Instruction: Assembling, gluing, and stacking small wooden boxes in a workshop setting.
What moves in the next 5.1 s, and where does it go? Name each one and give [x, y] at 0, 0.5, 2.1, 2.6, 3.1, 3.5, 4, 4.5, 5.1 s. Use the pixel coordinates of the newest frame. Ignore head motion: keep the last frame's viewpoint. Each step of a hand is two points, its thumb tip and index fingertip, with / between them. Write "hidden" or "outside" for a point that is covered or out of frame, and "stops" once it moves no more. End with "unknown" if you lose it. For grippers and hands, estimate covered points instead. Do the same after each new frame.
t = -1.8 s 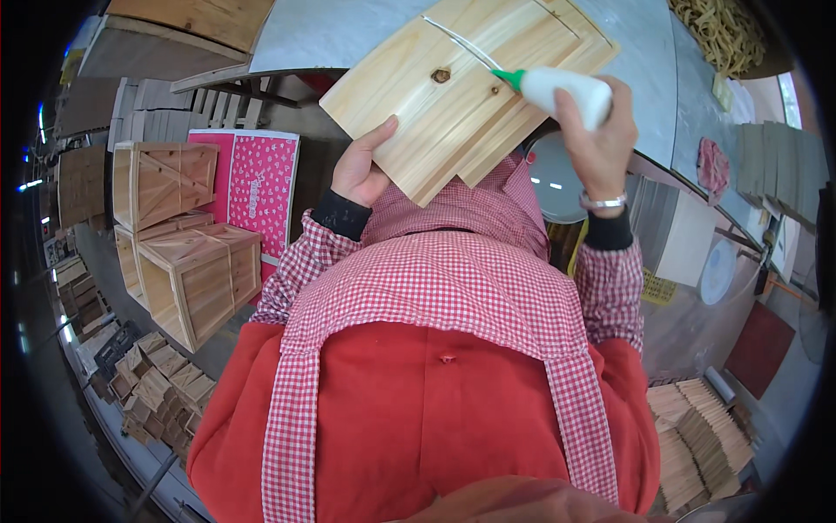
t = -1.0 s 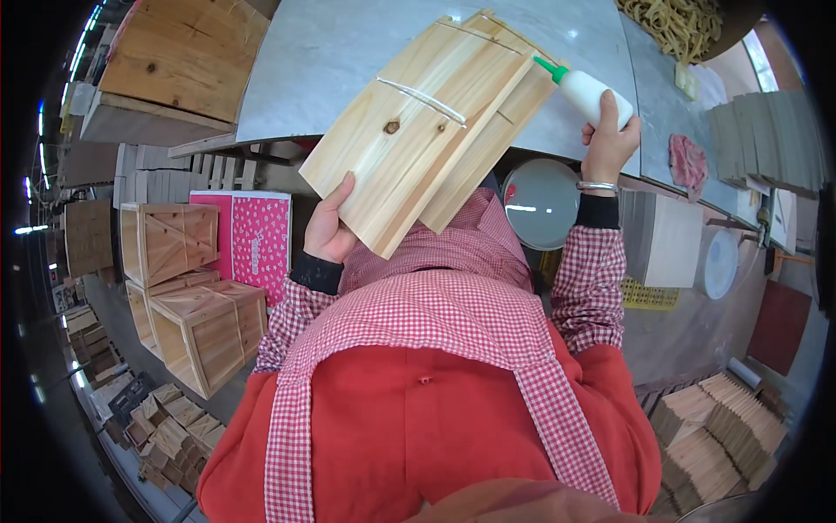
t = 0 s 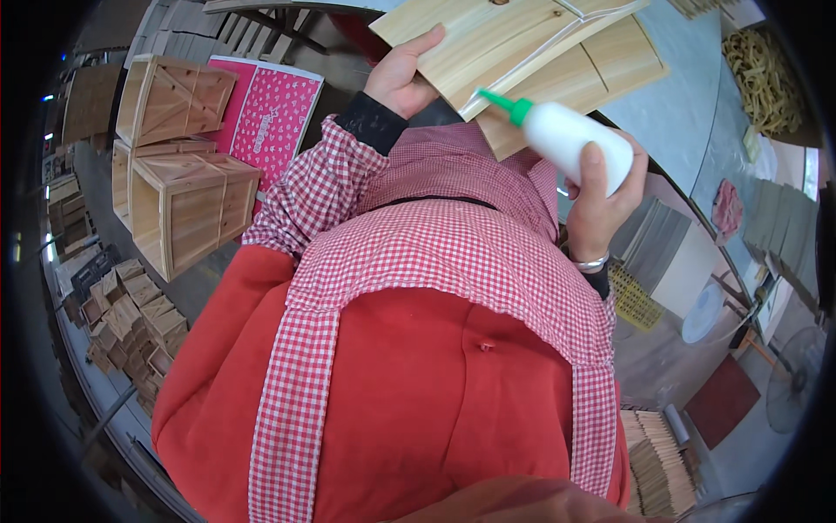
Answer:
white glue bottle with green nozzle: [571, 140] [644, 111] [717, 193] [626, 61] [628, 76] [664, 150] [703, 117] [666, 131] [618, 148]
yellowish grooved wooden panel with a small knot: [588, 76] [588, 76] [588, 76] [588, 76] [551, 52] [571, 56] [572, 49] [573, 42] [554, 37]
right hand: [590, 144]/[606, 135] [668, 124]/[659, 123] [731, 231]/[716, 207] [642, 60]/[652, 73] [630, 73]/[657, 83] [682, 152]/[681, 160] [719, 124]/[709, 136] [687, 132]/[681, 140] [634, 149]/[640, 149]

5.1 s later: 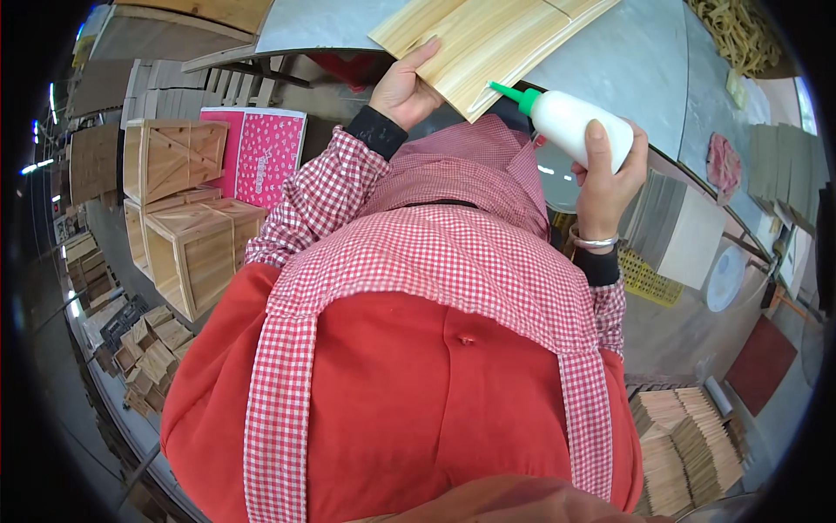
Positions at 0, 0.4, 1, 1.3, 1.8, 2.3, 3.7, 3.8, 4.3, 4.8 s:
white glue bottle with green nozzle: [577, 128] [637, 93] [662, 58] [686, 105] [695, 96] [676, 77] [695, 103] [707, 109] [675, 48] outside
yellowish grooved wooden panel with a small knot: [490, 33] [495, 29] [493, 25] outside [331, 27] [322, 24] stops
pale grooved wooden panel with streaks: hidden hidden hidden hidden hidden hidden hidden hidden [512, 50] [491, 53]
left hand: [434, 42]/[447, 37] [424, 56]/[439, 49] [417, 58]/[433, 54] [369, 66]/[382, 51] [293, 77]/[301, 66] unknown
right hand: [591, 125]/[603, 123] [658, 99]/[650, 102] [680, 60]/[677, 73] [715, 133]/[698, 120] [725, 126]/[697, 107] [708, 107]/[681, 88] [721, 133]/[704, 107] [730, 135]/[711, 108] [703, 60]/[691, 54] outside

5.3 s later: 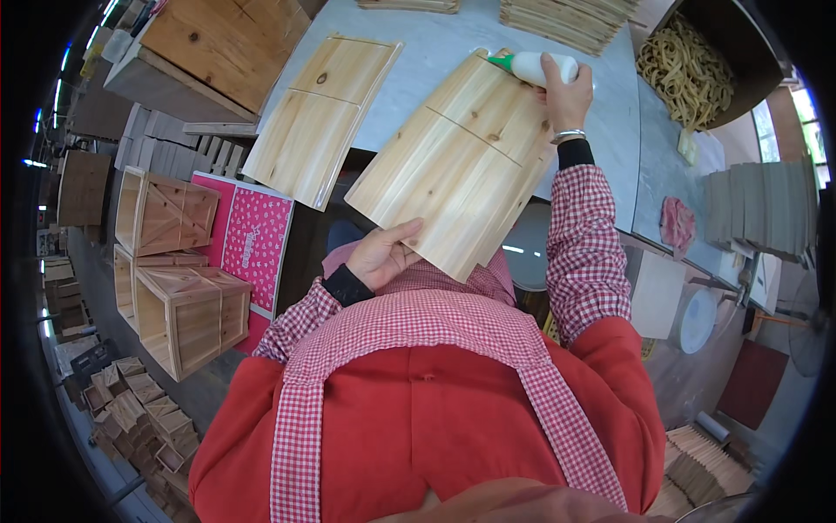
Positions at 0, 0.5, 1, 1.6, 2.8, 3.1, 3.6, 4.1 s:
white glue bottle with green nozzle: [539, 68] [588, 100] [506, 115] [572, 177] [611, 134] [594, 155] [546, 208] [546, 196]
pale grooved wooden panel with streaks: [452, 163] [459, 162] [443, 172] [452, 172] [448, 148] [447, 141] [431, 129] [430, 100]
pale grooved wooden panel with several small knots: [511, 216] [523, 192] [501, 219] [512, 211] [523, 191] stops
right hand: [545, 56]/[563, 64] [590, 92]/[611, 91] [517, 103]/[533, 106] [576, 169]/[597, 162] [629, 129]/[625, 137] [616, 147]/[607, 147] [571, 191]/[566, 182] [575, 196]/[571, 179]

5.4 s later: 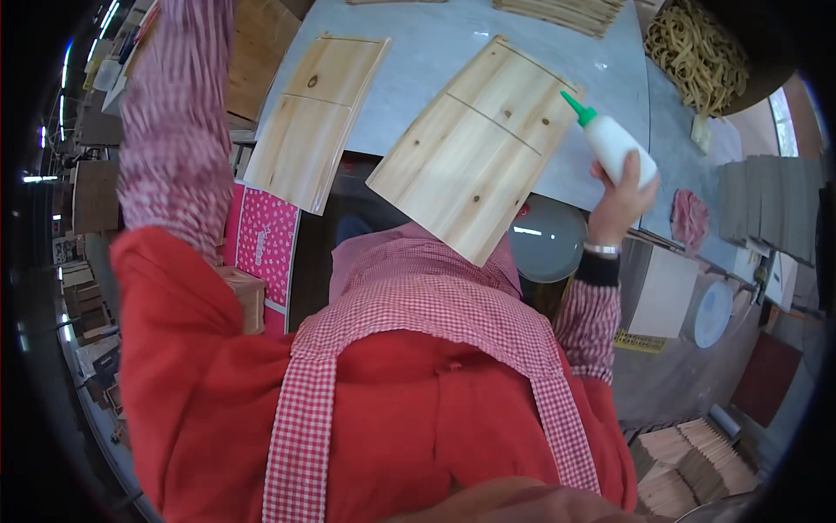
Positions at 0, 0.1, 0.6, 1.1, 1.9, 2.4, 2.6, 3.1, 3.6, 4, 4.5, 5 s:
white glue bottle with green nozzle: [615, 146] [591, 110] [545, 50] [612, 105] [565, 147] [610, 181] [635, 141] [635, 124] [586, 184] [565, 207] [593, 180] [616, 133]
pale grooved wooden panel with several small knots: [477, 150] [477, 150] [471, 151] [466, 152] [460, 161] [469, 157] [472, 153] [471, 153] [458, 138] [447, 131] [453, 115] [463, 126]
right hand: [633, 148]/[631, 146] [608, 109]/[611, 112] [549, 43]/[572, 46] [611, 94]/[631, 100] [567, 141]/[592, 132] [627, 173]/[628, 173] [653, 141]/[648, 144] [651, 119]/[648, 126] [608, 175]/[607, 172] [582, 200]/[589, 189] [617, 177]/[612, 171] [633, 130]/[634, 136]

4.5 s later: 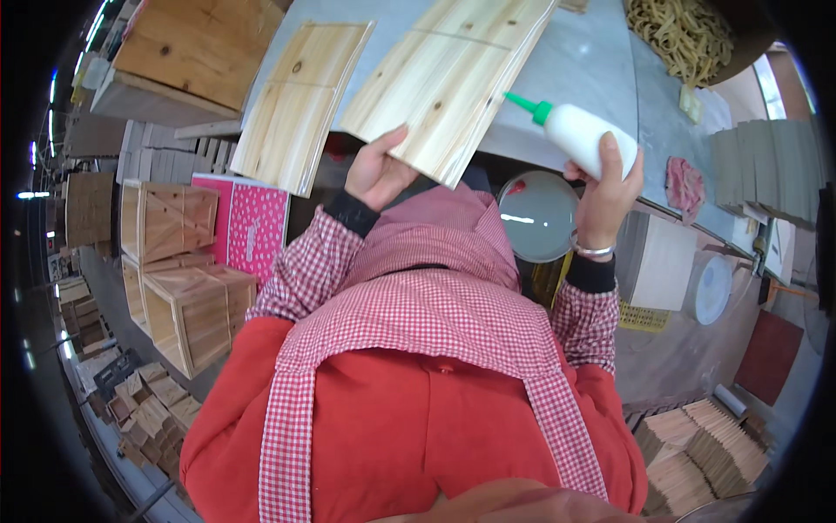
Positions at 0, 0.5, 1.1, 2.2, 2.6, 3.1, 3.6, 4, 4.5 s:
white glue bottle with green nozzle: [587, 140] [606, 98] [645, 76] [693, 142] stops
grooved wooden panel with a large dark knot: hidden hidden hidden hidden hidden hidden hidden [527, 100] [510, 108]
pale grooved wooden panel with several small knots: [444, 81] [452, 94] [458, 99] [444, 82] [424, 68] [315, 70] [260, 50] [208, 105] [297, 96]
left hand: [402, 128]/[420, 114] [399, 152]/[417, 140] [396, 162]/[417, 150] [392, 152]/[414, 136] [378, 155]/[402, 132] [307, 177]/[326, 139] [236, 168]/[252, 131] [193, 186]/[206, 140] [297, 172]/[288, 136]
right hand: [610, 135]/[605, 132] [624, 94]/[626, 103] [666, 77]/[663, 87] [675, 191]/[694, 185] unknown

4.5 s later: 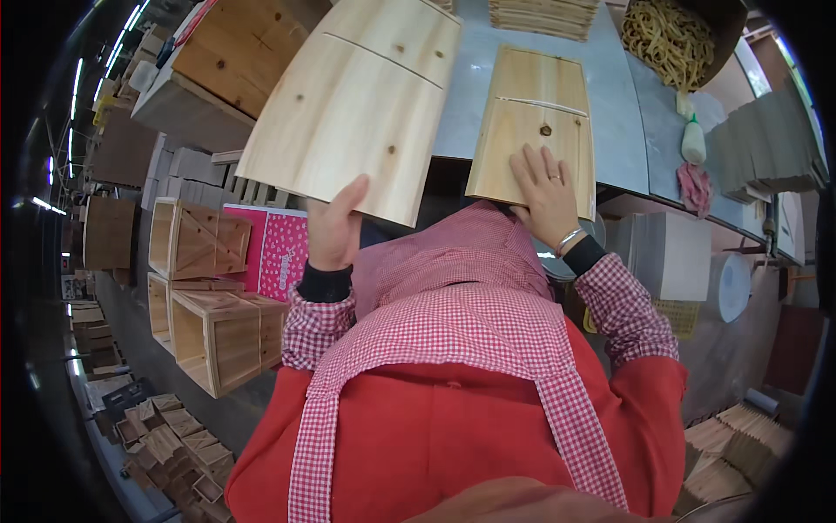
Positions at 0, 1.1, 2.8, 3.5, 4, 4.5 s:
pale grooved wooden panel with several small knots: [359, 111] [450, 103] [444, 105] [440, 101] [441, 103] [450, 106]
thin grey square board: hidden hidden outside [546, 32] [542, 33] [537, 29]
left hand: [359, 178]/[347, 148] [464, 170]/[457, 155] [457, 172]/[451, 166] [454, 178]/[447, 162] [455, 179]/[448, 164] [462, 183]/[454, 165]
right hand: [527, 201]/[519, 157] [516, 222]/[507, 170] outside [582, 21]/[579, 18] [572, 18]/[569, 14] [542, 20]/[557, 12]

